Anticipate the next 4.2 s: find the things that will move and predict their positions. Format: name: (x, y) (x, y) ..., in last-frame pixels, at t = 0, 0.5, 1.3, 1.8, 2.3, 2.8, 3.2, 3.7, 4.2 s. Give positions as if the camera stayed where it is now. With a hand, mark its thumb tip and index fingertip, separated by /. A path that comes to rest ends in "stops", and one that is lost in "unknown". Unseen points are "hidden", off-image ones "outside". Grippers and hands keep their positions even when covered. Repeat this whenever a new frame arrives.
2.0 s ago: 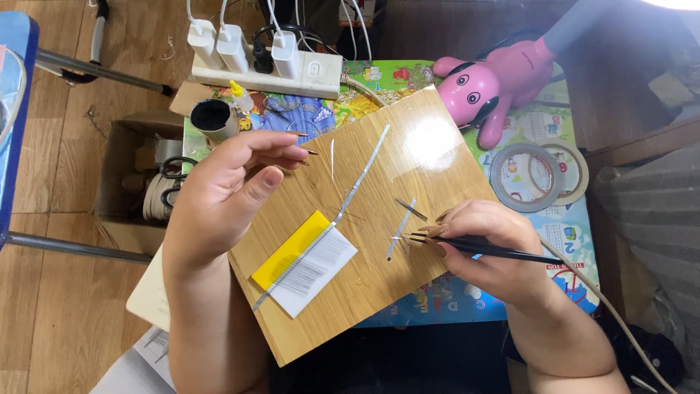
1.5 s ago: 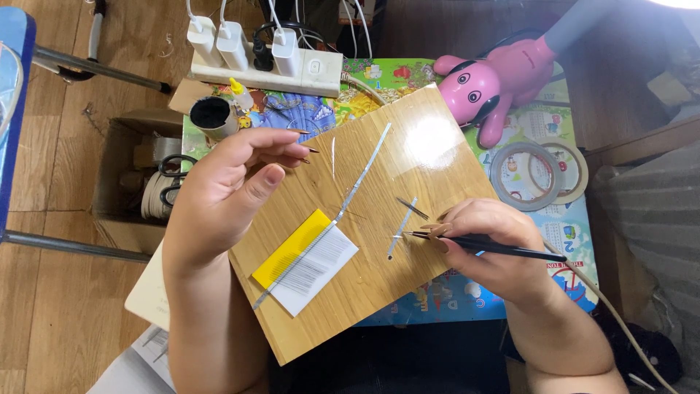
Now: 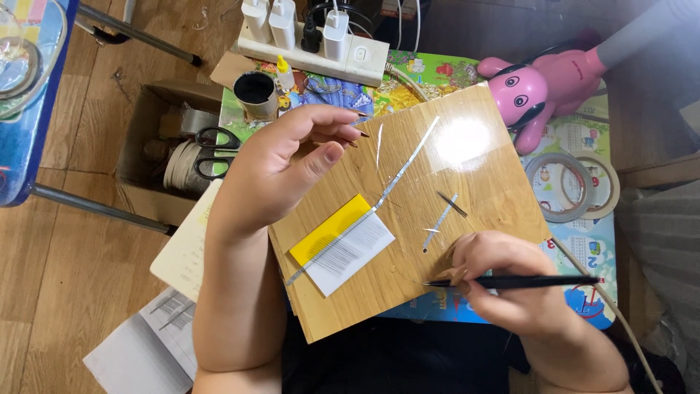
black tweezers: (512, 281) (479, 211) (524, 224) (533, 231) (529, 231) (525, 237) (531, 238) (520, 242) (532, 238)
right hand: (458, 280)/(467, 278) (436, 203)/(437, 201) (469, 209)/(483, 200) (491, 219)/(490, 207) (482, 216)/(488, 207) (472, 228)/(483, 219) (476, 227)/(486, 217) (471, 234)/(478, 227) (477, 230)/(489, 220)

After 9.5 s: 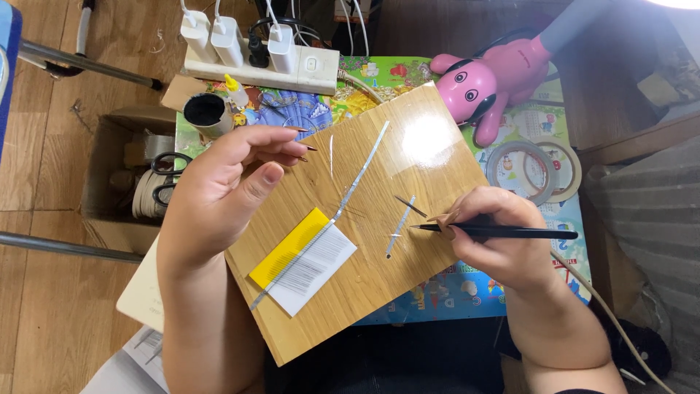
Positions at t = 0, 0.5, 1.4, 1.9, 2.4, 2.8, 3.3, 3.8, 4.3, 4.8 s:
black tweezers: (495, 231) (496, 232) (498, 232) (488, 242) (496, 244) (468, 290) (464, 288) (485, 271) (451, 206) (446, 214)
right hand: (448, 225)/(458, 220) (449, 227)/(458, 220) (451, 226)/(458, 220) (437, 234)/(449, 230) (445, 233)/(452, 237) (417, 291)/(424, 292) (416, 289)/(421, 290) (439, 277)/(446, 278) (414, 205)/(420, 204) (405, 210)/(405, 207)

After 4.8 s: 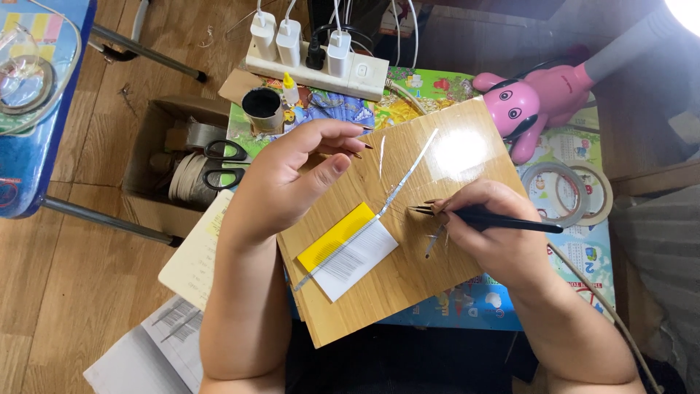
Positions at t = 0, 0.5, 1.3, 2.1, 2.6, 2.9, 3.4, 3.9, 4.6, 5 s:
black tweezers: (488, 219) (538, 250) (536, 245) (530, 246) (539, 249) (539, 249) (540, 248) (541, 249) (537, 247) (530, 251)
right hand: (446, 212)/(448, 209) (483, 236)/(493, 228) (487, 231)/(492, 229) (484, 231)/(489, 227) (488, 235)/(494, 232) (489, 234)/(495, 233) (491, 234)/(497, 232) (490, 233)/(499, 229) (487, 233)/(499, 221) (478, 235)/(490, 224)

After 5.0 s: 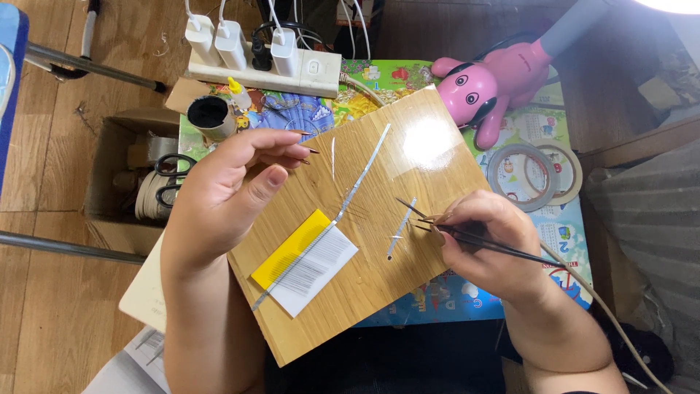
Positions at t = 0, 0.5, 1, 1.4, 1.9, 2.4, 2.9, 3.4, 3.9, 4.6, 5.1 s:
black tweezers: (491, 245) (490, 242) (490, 242) (493, 237) (493, 239) (456, 291) (473, 285) (480, 207) (448, 204) (517, 235) (503, 228)
right hand: (440, 232)/(449, 220) (442, 230)/(447, 216) (442, 229)/(450, 220) (445, 228)/(454, 220) (447, 231)/(456, 225) (411, 286)/(413, 288) (423, 281)/(430, 280) (431, 204)/(447, 196) (401, 197)/(409, 195) (450, 224)/(474, 210) (453, 216)/(463, 207)

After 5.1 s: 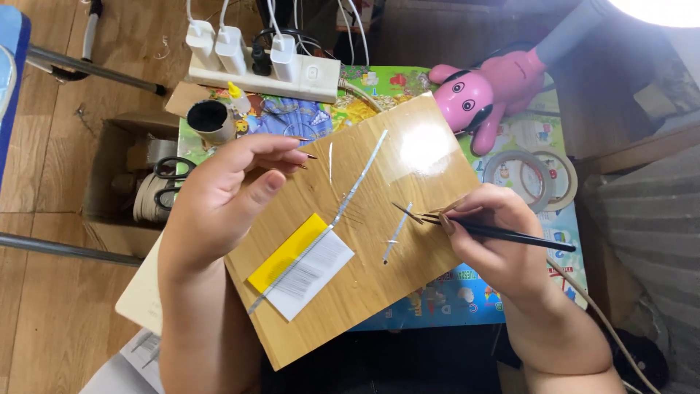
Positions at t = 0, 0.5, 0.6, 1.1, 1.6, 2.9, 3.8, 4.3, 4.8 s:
right hand: (448, 221)/(457, 212) (444, 220)/(453, 210) (444, 220)/(451, 210) (443, 228)/(453, 220) (442, 233)/(445, 223) (442, 227)/(449, 215) (447, 234)/(454, 229) stops

